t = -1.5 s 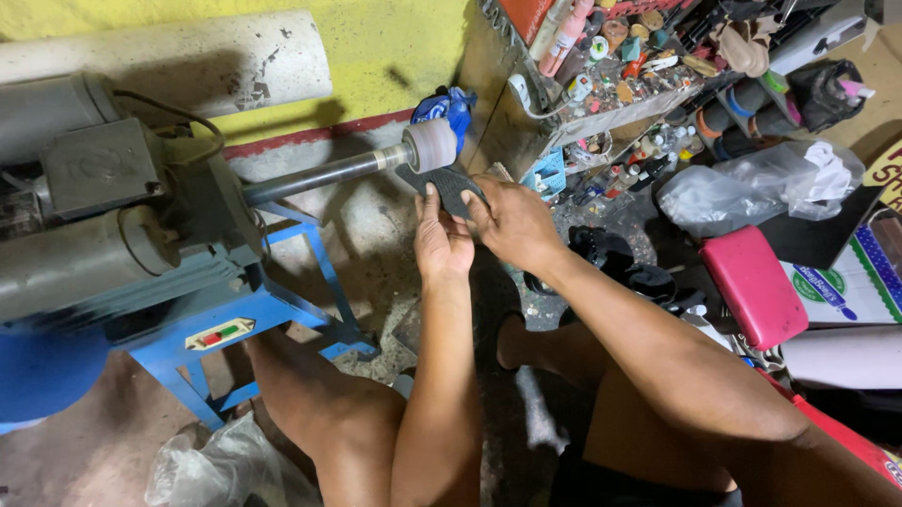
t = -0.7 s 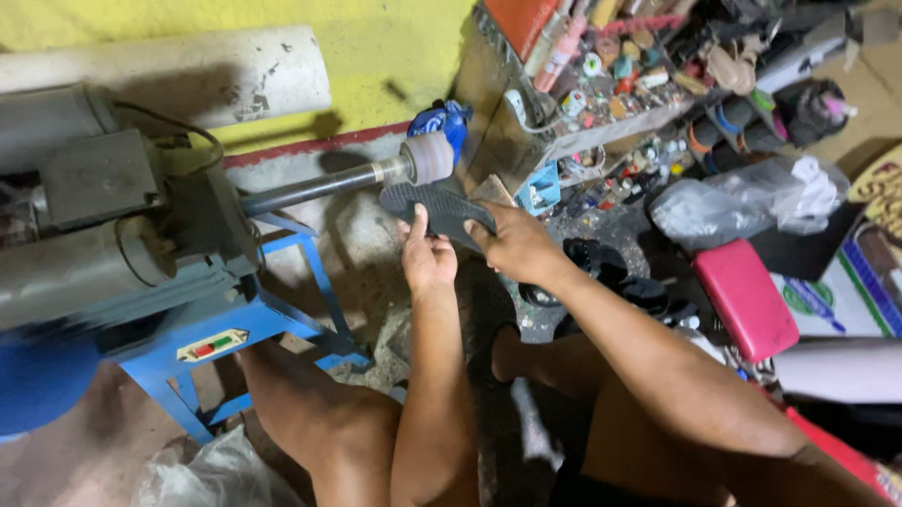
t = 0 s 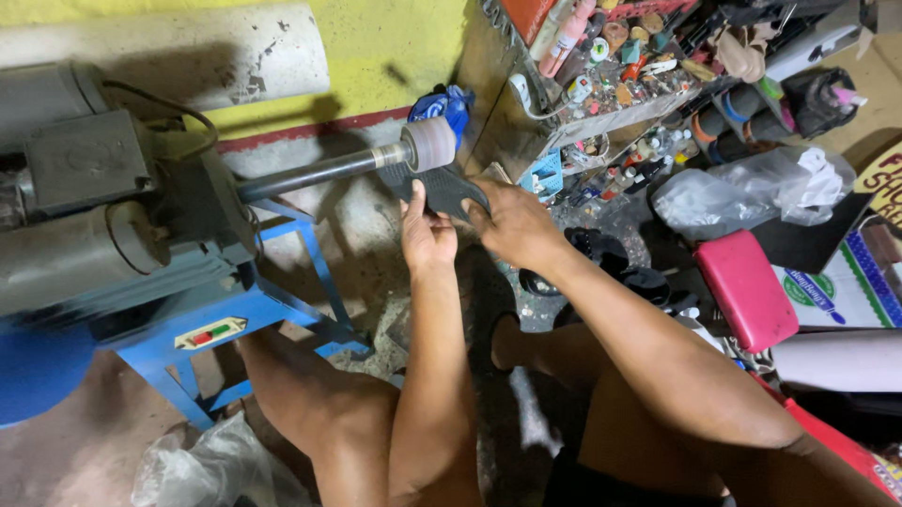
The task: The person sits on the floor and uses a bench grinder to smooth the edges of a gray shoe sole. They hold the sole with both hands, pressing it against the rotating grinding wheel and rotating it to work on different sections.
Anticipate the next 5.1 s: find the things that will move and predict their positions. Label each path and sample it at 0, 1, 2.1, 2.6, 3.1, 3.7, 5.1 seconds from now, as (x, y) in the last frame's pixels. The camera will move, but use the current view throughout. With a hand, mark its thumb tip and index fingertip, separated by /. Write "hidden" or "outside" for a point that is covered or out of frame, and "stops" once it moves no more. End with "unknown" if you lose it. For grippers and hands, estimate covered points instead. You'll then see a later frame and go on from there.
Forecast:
gray shoe sole: (448, 190) (453, 207) (450, 212) (461, 214) (475, 243) (456, 226) (465, 250)
right hand: (468, 210)/(466, 186) (464, 224)/(460, 199) (473, 236)/(467, 204) (481, 241)/(477, 206) (487, 220)/(469, 239) (450, 200)/(442, 227) (466, 263)/(458, 226)

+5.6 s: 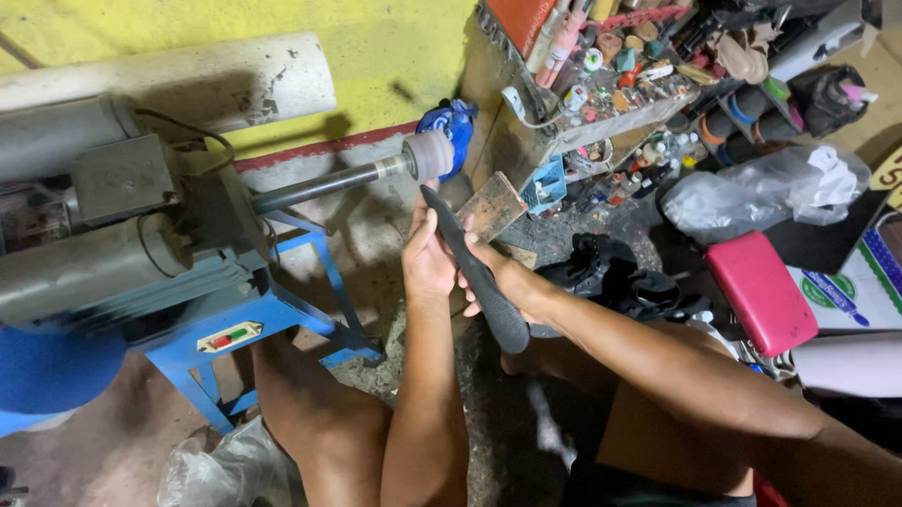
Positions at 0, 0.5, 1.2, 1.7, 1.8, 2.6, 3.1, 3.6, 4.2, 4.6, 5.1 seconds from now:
gray shoe sole: (475, 268) (458, 270) (464, 267) (448, 267) (446, 267) (448, 278) (446, 272) (441, 268) (454, 276) (429, 255) (408, 222)
left hand: (428, 213)/(427, 184) (438, 207)/(430, 187) (463, 211)/(441, 185) (414, 232)/(405, 220) (416, 231)/(405, 221) (419, 216)/(422, 203) (431, 222)/(425, 204) (422, 212)/(422, 196) (431, 230)/(428, 223) (384, 230)/(377, 228) (408, 222)/(413, 216)
right hand: (474, 235)/(459, 275) (451, 225)/(441, 253) (469, 233)/(449, 262) (457, 263)/(481, 213) (455, 249)/(469, 216) (438, 218)/(442, 225) (442, 220)/(448, 221) (434, 211)/(445, 208) (448, 248)/(446, 253) (449, 275)/(446, 266) (446, 236)/(445, 237)

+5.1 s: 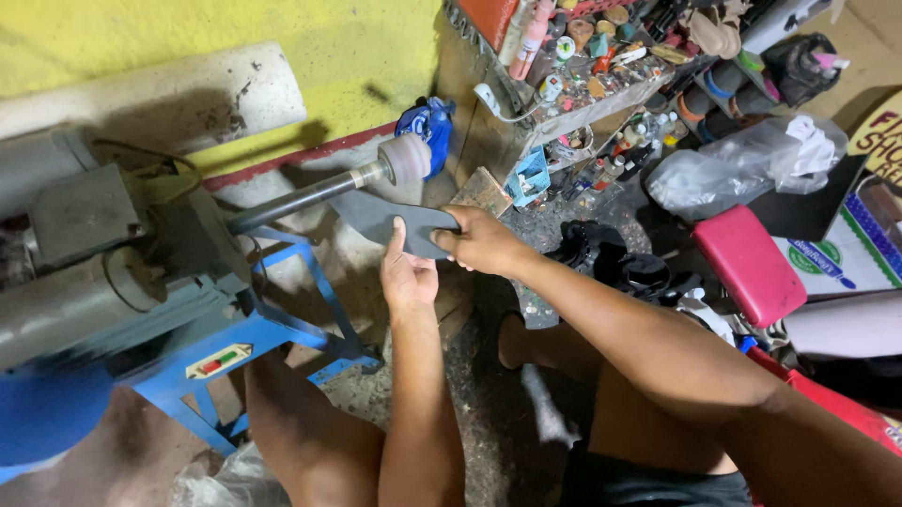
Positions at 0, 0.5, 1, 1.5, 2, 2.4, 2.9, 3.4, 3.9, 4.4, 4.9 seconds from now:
gray shoe sole: (395, 224) (391, 207) (404, 209) (393, 197) (451, 297) (428, 244) (417, 218) (428, 240) (440, 219) (439, 216) (441, 240)
left hand: (395, 224)/(400, 217) (397, 202)/(408, 204) (407, 206)/(400, 198) (381, 204)/(394, 200) (447, 274)/(440, 274) (398, 229)/(406, 218) (386, 206)/(385, 195) (401, 223)/(408, 214) (425, 223)/(427, 185) (423, 223)/(425, 181) (419, 219)/(418, 206)
right hand: (433, 237)/(432, 237) (424, 202)/(425, 206) (450, 214)/(442, 212) (437, 198)/(430, 194) (445, 228)/(439, 230) (430, 225)/(415, 207) (427, 208)/(411, 189) (433, 220)/(413, 199) (439, 202)/(423, 192) (439, 202)/(419, 197) (435, 213)/(416, 202)

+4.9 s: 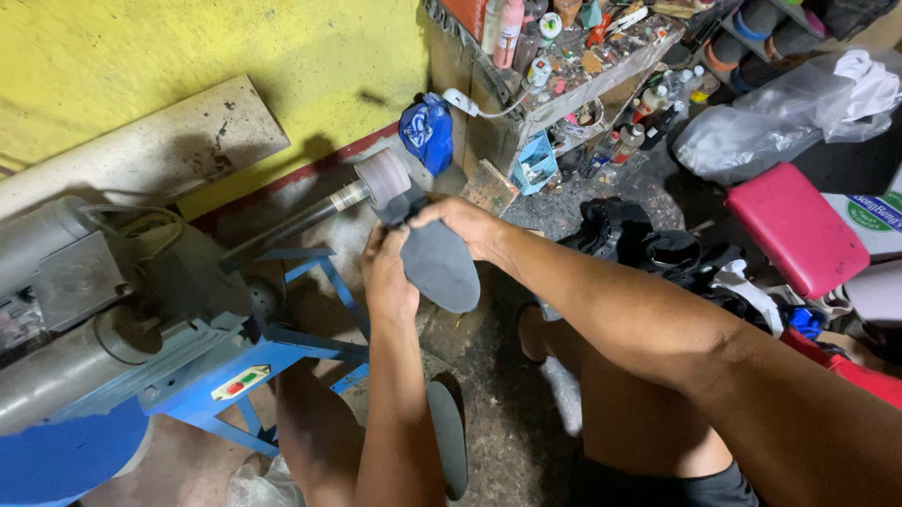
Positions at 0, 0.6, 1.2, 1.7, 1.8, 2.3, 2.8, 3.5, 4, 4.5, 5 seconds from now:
gray shoe sole: (427, 246) (431, 244) (426, 232) (440, 274) (439, 265) (436, 241) (417, 257) (429, 268) (429, 265) (435, 257) (441, 264)
left hand: (401, 228)/(400, 214) (416, 239)/(409, 209) (400, 217)/(388, 185) (424, 264)/(402, 218) (419, 252)/(405, 219) (414, 235)/(405, 198) (370, 226)/(371, 208) (393, 233)/(391, 216) (389, 235)/(384, 212) (399, 223)/(392, 198) (408, 238)/(392, 203)
right hand: (414, 221)/(398, 210) (428, 222)/(412, 216) (419, 213)/(404, 220) (434, 240)/(424, 215) (427, 238)/(410, 214) (425, 211)/(413, 214) (401, 233)/(383, 214) (406, 231)/(391, 216) (404, 235)/(392, 205) (417, 219)/(403, 221) (420, 224)/(404, 222)

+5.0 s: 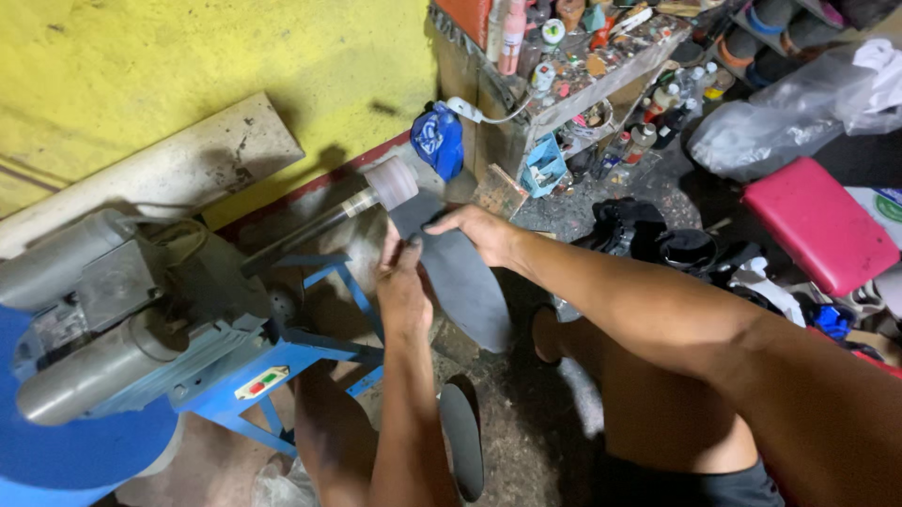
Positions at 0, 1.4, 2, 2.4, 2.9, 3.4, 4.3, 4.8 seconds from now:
gray shoe sole: (450, 265) (431, 239) (434, 255) (417, 199) (409, 170) (413, 174) (432, 212) (418, 185)
left hand: (417, 240)/(401, 207) (384, 250)/(392, 228) (419, 276)/(407, 261) (417, 242)/(409, 220) (362, 222)/(415, 185) (365, 222)/(402, 179) (406, 230)/(411, 209) (360, 216)/(399, 176)
right hand: (429, 226)/(414, 225) (453, 256)/(428, 229) (484, 197)/(490, 178) (433, 236)/(424, 223) (425, 208)/(410, 198) (436, 215)/(421, 204) (441, 243)/(426, 217) (421, 212)/(411, 185)

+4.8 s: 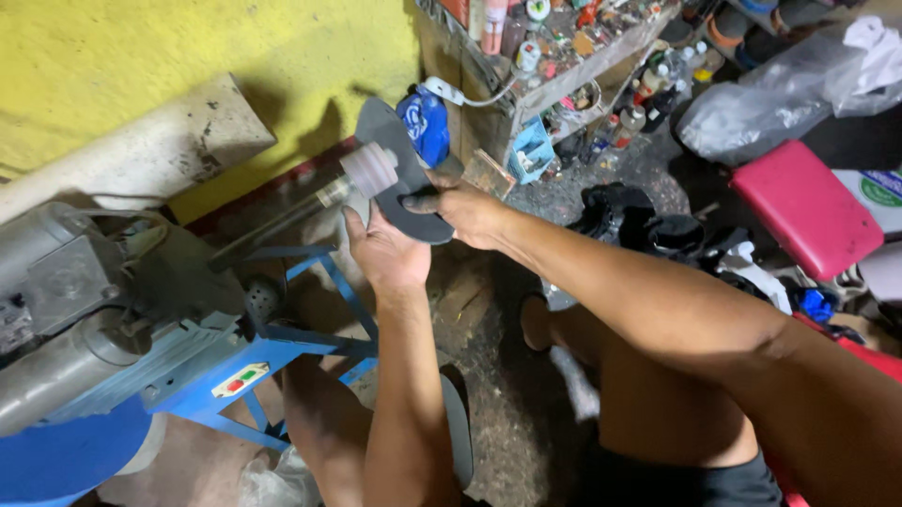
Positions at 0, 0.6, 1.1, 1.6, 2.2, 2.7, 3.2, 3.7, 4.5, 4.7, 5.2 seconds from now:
gray shoe sole: (403, 173) (413, 193) (400, 176) (413, 199) (424, 232) (409, 216) (417, 219) (426, 224) (439, 228) stops
left hand: (342, 207)/(383, 164) (352, 222)/(389, 183) (324, 210)/(370, 163) (343, 220)/(381, 180) (381, 218)/(388, 195) (374, 210)/(381, 187) (374, 222)/(387, 200) (369, 215)/(371, 187) (392, 228)/(363, 192) (392, 226)/(363, 190) (403, 234)/(364, 189)
right hand: (406, 202)/(396, 174) (425, 227)/(412, 201) (401, 209)/(391, 183) (426, 234)/(408, 204) (416, 229)/(423, 202) (400, 214)/(390, 199) (408, 217)/(394, 204) (418, 225)/(407, 233) (432, 225)/(419, 229) (432, 230)/(419, 234) (437, 230)/(424, 235)

